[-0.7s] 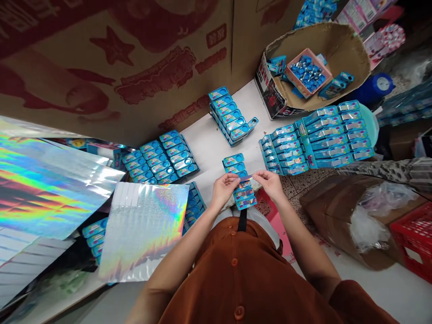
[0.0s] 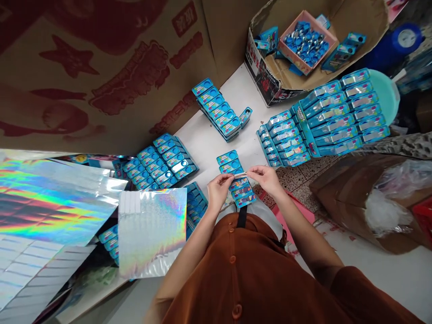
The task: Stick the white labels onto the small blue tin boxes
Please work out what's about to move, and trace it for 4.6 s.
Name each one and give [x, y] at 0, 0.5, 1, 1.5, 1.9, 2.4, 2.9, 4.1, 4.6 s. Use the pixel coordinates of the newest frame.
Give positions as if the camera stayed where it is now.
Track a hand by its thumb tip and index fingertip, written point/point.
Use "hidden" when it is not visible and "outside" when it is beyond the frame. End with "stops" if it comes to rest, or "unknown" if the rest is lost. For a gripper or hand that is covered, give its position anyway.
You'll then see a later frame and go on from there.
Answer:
holographic label sheet: [153, 232] [153, 232] [153, 232] [153, 232] [153, 232] [153, 232] [153, 232] [144, 270] outside
left hand: [234, 177]/[233, 178] [237, 175]/[232, 172] [236, 173]/[229, 171] [236, 173]/[229, 171] [235, 174]/[228, 172] [222, 176]/[218, 174] [241, 190]/[235, 175] [123, 280]/[136, 260] outside
right hand: [247, 173]/[247, 174] [248, 168]/[249, 168] [245, 168]/[244, 168] [244, 165]/[249, 160] [240, 168]/[244, 170] [239, 168]/[246, 170] [239, 168]/[246, 170] [213, 262]/[211, 248] outside

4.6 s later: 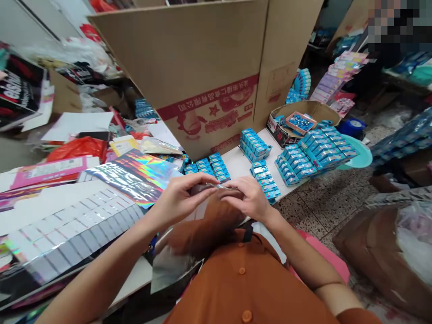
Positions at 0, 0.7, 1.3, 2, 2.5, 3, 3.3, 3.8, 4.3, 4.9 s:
holographic label sheet: [192, 229] [224, 215] [208, 215] [197, 211] [178, 219] stops
small shiny label: hidden hidden hidden [219, 206] [265, 175] [269, 166] [281, 159] [277, 160] [270, 163] [263, 167]
left hand: [215, 190]/[217, 186] [218, 200]/[223, 195] [218, 185]/[220, 191] [197, 174]/[197, 175] [239, 172]/[239, 171] [263, 166]/[259, 165] [263, 168]/[250, 161] [264, 168]/[250, 163] [268, 162]/[267, 164] [260, 164]/[259, 166]
right hand: [222, 200]/[222, 189] [231, 198]/[230, 200] [225, 194]/[214, 185] [227, 203]/[223, 204] [271, 173]/[271, 172] [277, 162]/[276, 163] [289, 155]/[288, 156] [284, 156]/[282, 158] [276, 157]/[274, 159] [272, 161]/[271, 163]

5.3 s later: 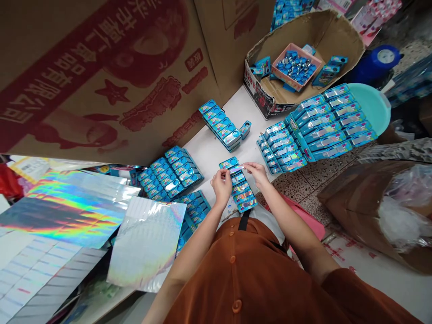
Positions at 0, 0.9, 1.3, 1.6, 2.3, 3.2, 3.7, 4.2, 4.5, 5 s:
holographic label sheet: [147, 242] [147, 242] [147, 242] [147, 242] [160, 239] [131, 312] [126, 313] [134, 302] [157, 250] [169, 219]
left hand: [228, 171]/[228, 173] [227, 172]/[227, 173] [228, 173]/[224, 173] [221, 179]/[217, 178] [152, 216]/[151, 202] outside outside outside [86, 278]/[105, 262] [131, 203]/[128, 192]
right hand: [243, 165]/[243, 165] [238, 168]/[242, 169] [240, 171]/[245, 172] [248, 177]/[252, 177] [248, 209]/[250, 205] outside outside outside outside [209, 234]/[210, 229]

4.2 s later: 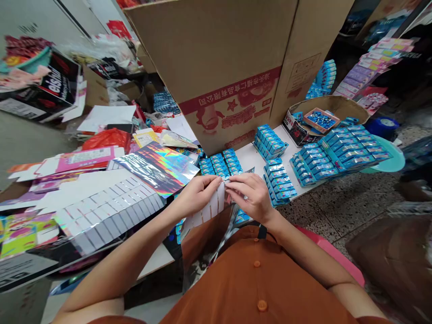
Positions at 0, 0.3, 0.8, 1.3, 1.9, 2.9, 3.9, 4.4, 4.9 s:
holographic label sheet: [206, 223] [222, 198] [218, 193] [211, 195] [211, 195] [211, 195] [211, 195] [211, 195] [217, 198]
small shiny label: hidden hidden [273, 177] [282, 161] [278, 160] [275, 161] stops
left hand: [223, 180]/[219, 194] [218, 167]/[217, 172] [220, 158]/[219, 152] [282, 161]/[278, 162] [275, 157]/[273, 155] [275, 157]/[272, 155] [271, 159]/[268, 156] [271, 162]/[266, 160] [214, 158]/[212, 165]
right hand: [231, 191]/[225, 187] [234, 195]/[232, 196] [280, 173]/[278, 174] [288, 156]/[289, 157] [286, 155]/[287, 156] [282, 158]/[283, 160] [280, 159]/[281, 162] [286, 158]/[284, 163] [310, 171]/[305, 174]

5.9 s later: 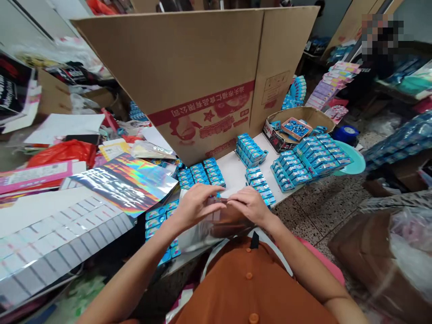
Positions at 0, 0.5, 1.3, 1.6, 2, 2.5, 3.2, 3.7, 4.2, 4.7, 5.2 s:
holographic label sheet: [213, 225] [218, 229] [220, 223] [218, 224] [215, 226] [220, 224] [215, 197] [226, 182] stops
small shiny label: hidden hidden hidden hidden hidden hidden [260, 159] [261, 152] [260, 149] [261, 151] [259, 153]
left hand: [223, 204]/[223, 195] [217, 217]/[218, 217] [225, 210]/[225, 212] [226, 212]/[227, 216] [224, 215]/[225, 217] [227, 203]/[228, 205] [229, 158]/[228, 161] [252, 149]/[252, 152] [258, 147]/[256, 149] [258, 148]/[254, 149] [256, 150]/[252, 151]
right hand: [229, 204]/[225, 203] [230, 215]/[229, 211] [235, 211]/[233, 206] [239, 209]/[236, 208] [238, 212]/[232, 209] [241, 202]/[233, 201] [267, 154]/[267, 155] [269, 146]/[269, 148] [267, 145]/[267, 147] [266, 147]/[265, 148] [263, 148]/[263, 150]

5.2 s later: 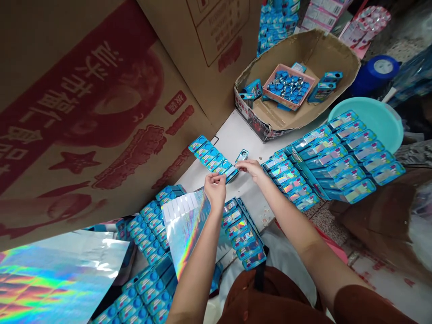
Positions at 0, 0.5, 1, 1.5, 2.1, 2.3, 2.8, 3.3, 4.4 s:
holographic label sheet: [189, 229] [189, 229] [189, 229] [189, 229] [200, 252] [190, 282] outside outside outside
left hand: [224, 174]/[218, 175] [225, 175]/[218, 175] [225, 177]/[211, 180] [193, 184]/[188, 184] [187, 215]/[188, 211] [177, 260]/[180, 256] outside outside outside
right hand: [235, 164]/[237, 164] [233, 166]/[235, 166] [234, 168]/[239, 167] [244, 175]/[246, 174] [249, 211]/[248, 209] [215, 269]/[206, 260] outside outside outside

